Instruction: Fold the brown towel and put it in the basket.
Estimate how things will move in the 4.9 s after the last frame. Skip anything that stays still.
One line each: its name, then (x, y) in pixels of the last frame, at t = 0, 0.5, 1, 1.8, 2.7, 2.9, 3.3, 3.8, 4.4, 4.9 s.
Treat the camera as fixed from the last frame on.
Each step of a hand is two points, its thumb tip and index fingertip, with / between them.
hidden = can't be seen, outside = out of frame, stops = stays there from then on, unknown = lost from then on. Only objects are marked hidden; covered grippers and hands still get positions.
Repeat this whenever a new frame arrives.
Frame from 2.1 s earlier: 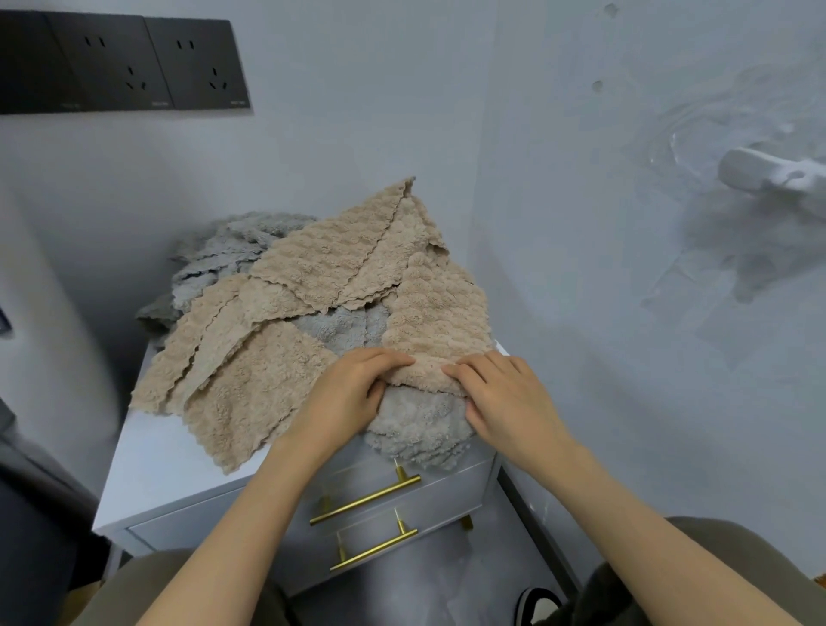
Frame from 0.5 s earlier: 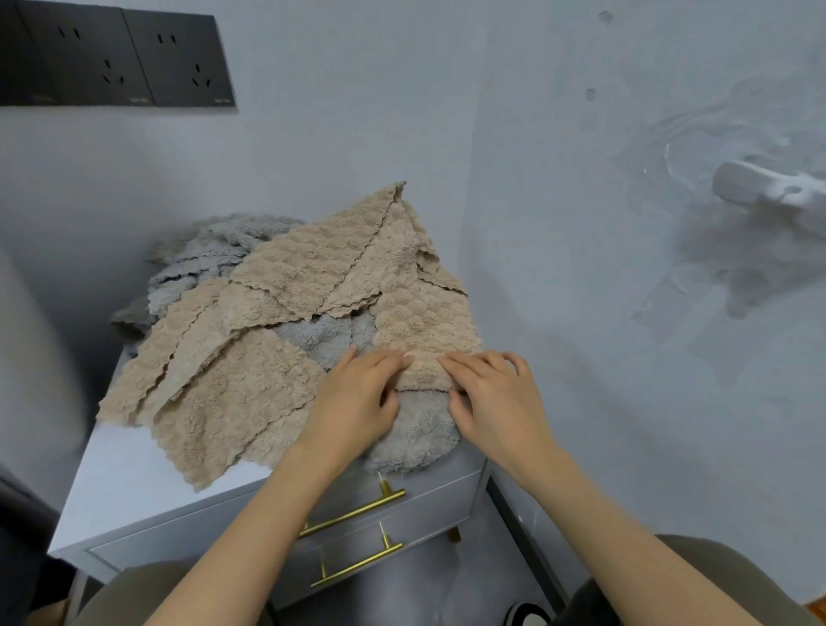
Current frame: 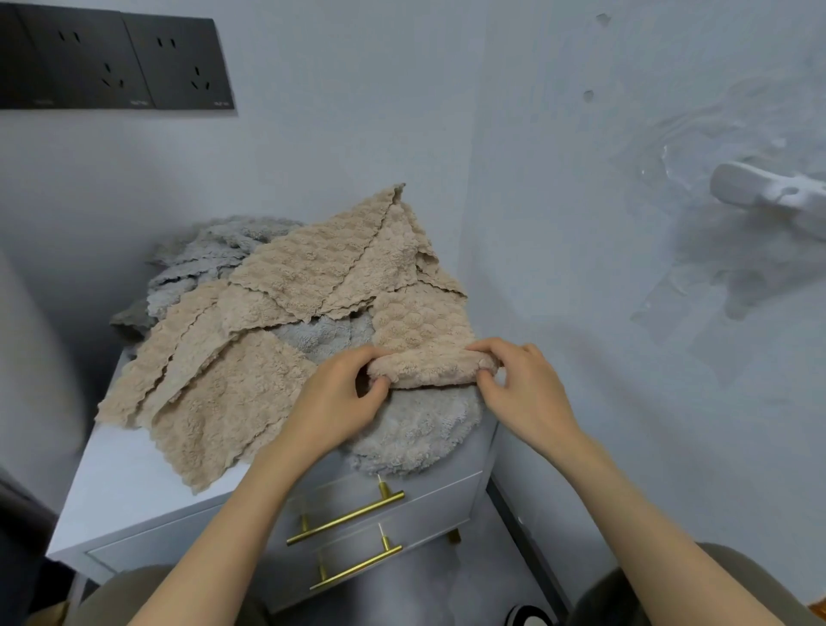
brown textured towel: (426, 342) (423, 365) (421, 357) (417, 365) (419, 372) (422, 367) (446, 407) (620, 503) outside outside
left hand: (388, 374)/(399, 354) (383, 373)/(368, 404) (408, 378)/(414, 367) (383, 372)/(393, 344) (400, 365)/(390, 356) (402, 349)/(390, 345) (423, 371)/(411, 366) (572, 430)/(554, 422) outside outside
right hand: (481, 369)/(463, 345) (474, 371)/(466, 361) (452, 367)/(435, 359) (463, 367)/(439, 344) (443, 372)/(463, 377) (446, 367)/(459, 372) (460, 381)/(479, 404) (638, 479)/(632, 480) outside outside

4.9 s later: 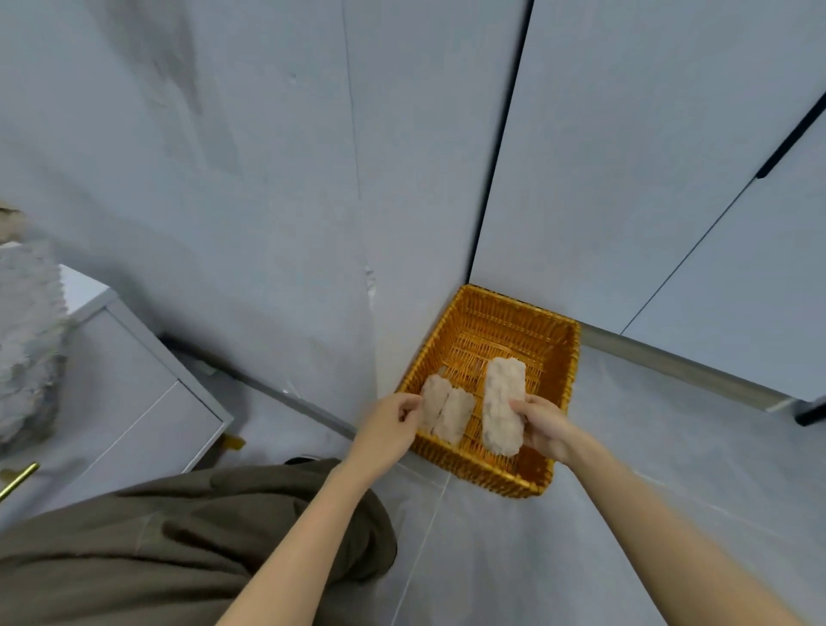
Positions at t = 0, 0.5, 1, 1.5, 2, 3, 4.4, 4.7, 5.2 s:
brown textured towel: (503, 405) (487, 425) (481, 432) (475, 430) (470, 430) hidden hidden hidden hidden
left hand: (417, 407)/(422, 394) (422, 409)/(427, 393) (414, 406)/(419, 394) (415, 409)/(421, 399) (411, 390)/(419, 377) outside outside outside outside
right hand: (507, 403)/(497, 404) (491, 425)/(495, 425) (484, 432)/(506, 420) (470, 453)/(486, 413) (468, 407)/(462, 393) outside outside outside outside

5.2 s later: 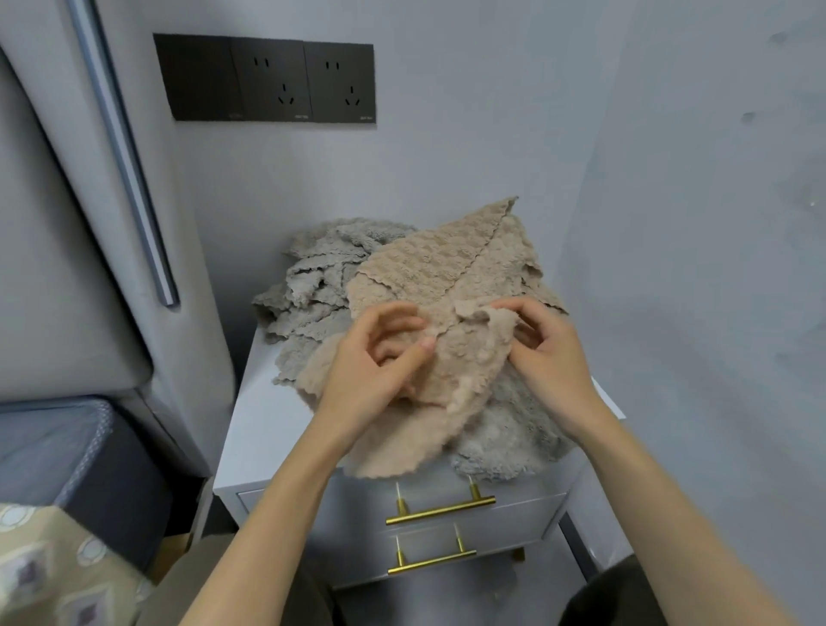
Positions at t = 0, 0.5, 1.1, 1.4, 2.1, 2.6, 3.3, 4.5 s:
brown textured towel: (432, 381) (528, 376) (512, 395) (485, 395) (481, 407) (485, 409) (526, 358) (508, 384)
left hand: (433, 342)/(420, 312) (495, 346)/(495, 347) (449, 305)/(466, 340) (425, 288)/(433, 333) (409, 370)/(361, 381) (396, 362)/(383, 383) (358, 284)/(369, 296) (411, 349)/(391, 356)
right hand: (485, 331)/(478, 314) (575, 295)/(533, 291) (568, 291)/(538, 294) (536, 314)/(529, 335) (531, 365)/(545, 369) (585, 368)/(594, 385) (680, 289)/(653, 291) (598, 360)/(601, 376)

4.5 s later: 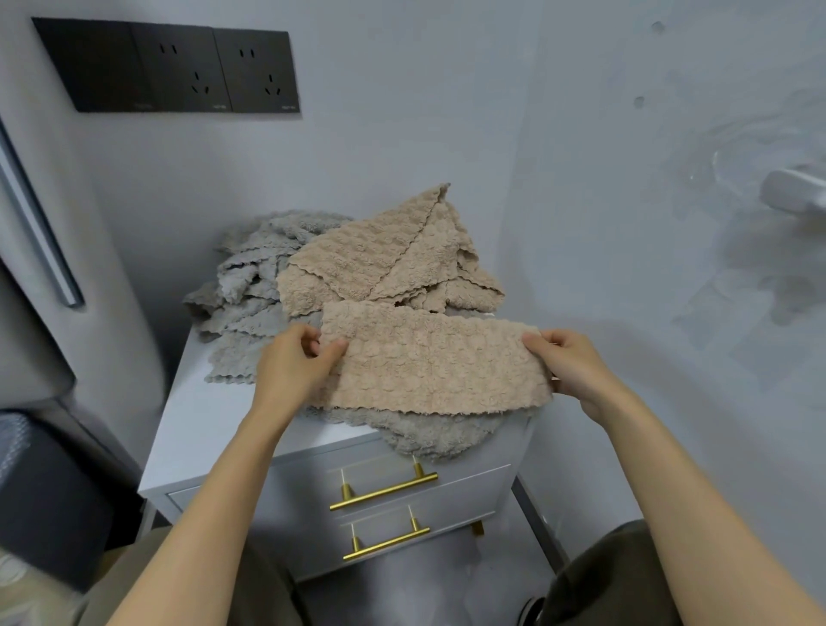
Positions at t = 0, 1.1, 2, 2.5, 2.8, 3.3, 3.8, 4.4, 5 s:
brown textured towel: (430, 361) (424, 353) (455, 350) (476, 346) (461, 347) (453, 356) (451, 357) (455, 356) (457, 353)
left hand: (344, 336)/(324, 345) (337, 315)/(318, 320) (383, 330)/(382, 324) (428, 395)/(444, 387) (424, 394)/(433, 393) (408, 364)/(392, 378) (411, 376)/(390, 359) (373, 391)/(411, 378) (376, 394)/(411, 379)
right hand: (522, 334)/(524, 349) (521, 343)/(531, 356) (564, 307)/(568, 303) (582, 238)/(569, 227) (528, 250)/(511, 241) (512, 304)/(497, 278) (478, 374)/(500, 414) (480, 397)/(488, 412) (454, 426)/(460, 419)

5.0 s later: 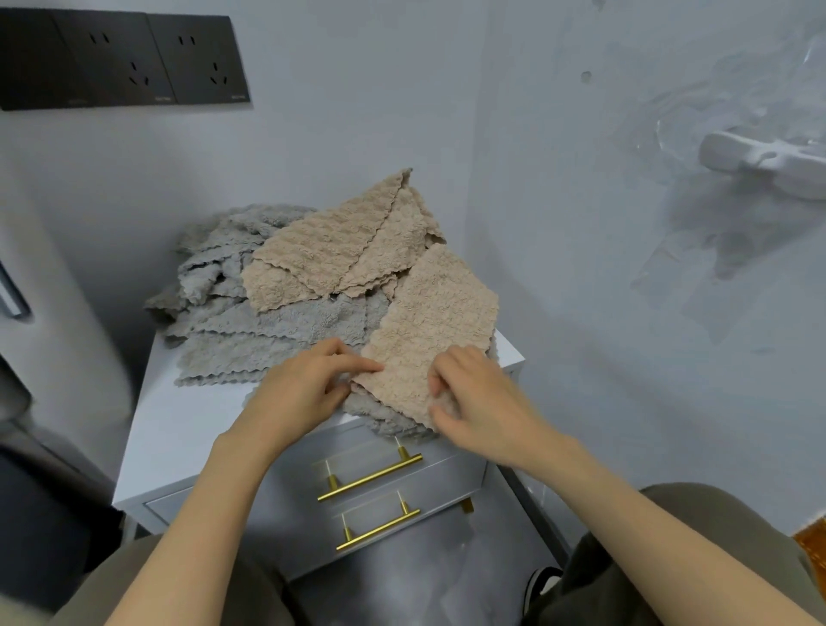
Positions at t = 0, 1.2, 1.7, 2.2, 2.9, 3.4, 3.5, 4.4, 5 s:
brown textured towel: (430, 333) (439, 326) (441, 322) (441, 318) (451, 315) (450, 314) (451, 314) (450, 324) (447, 328)
left hand: (354, 382)/(387, 363) (396, 332)/(382, 352) (384, 368)/(406, 358) (387, 358)/(409, 343) (404, 331)/(402, 334) (414, 341)/(428, 337) (413, 355)/(430, 336) (419, 345)/(413, 345) (420, 342)/(429, 338)
right hand: (433, 405)/(438, 396) (462, 361)/(486, 384) (461, 381)/(437, 374) (468, 376)/(454, 366) (541, 353)/(519, 328) (480, 372)/(453, 336) (480, 372)/(455, 333) (499, 340)/(489, 335) (483, 341)/(468, 339)

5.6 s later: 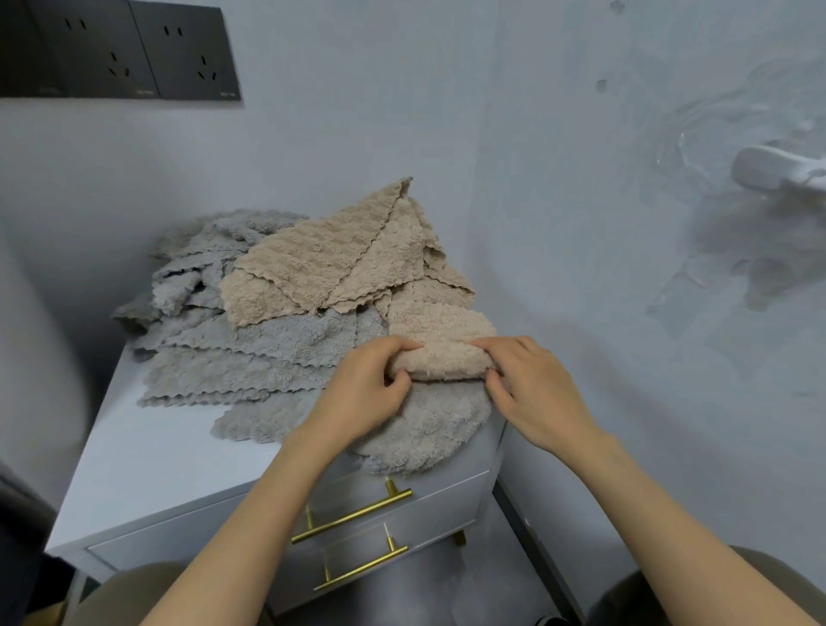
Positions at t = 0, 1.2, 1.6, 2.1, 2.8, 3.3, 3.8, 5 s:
brown textured towel: (440, 346) (447, 367) (463, 351) (626, 407) outside outside outside outside
left hand: (407, 367)/(424, 342) (431, 346)/(402, 364) (427, 333)/(428, 337) (568, 404)/(548, 398) outside outside outside outside
right hand: (489, 365)/(470, 339) (491, 338)/(502, 362) (527, 319)/(506, 342) (670, 378)/(639, 356) outside outside outside outside

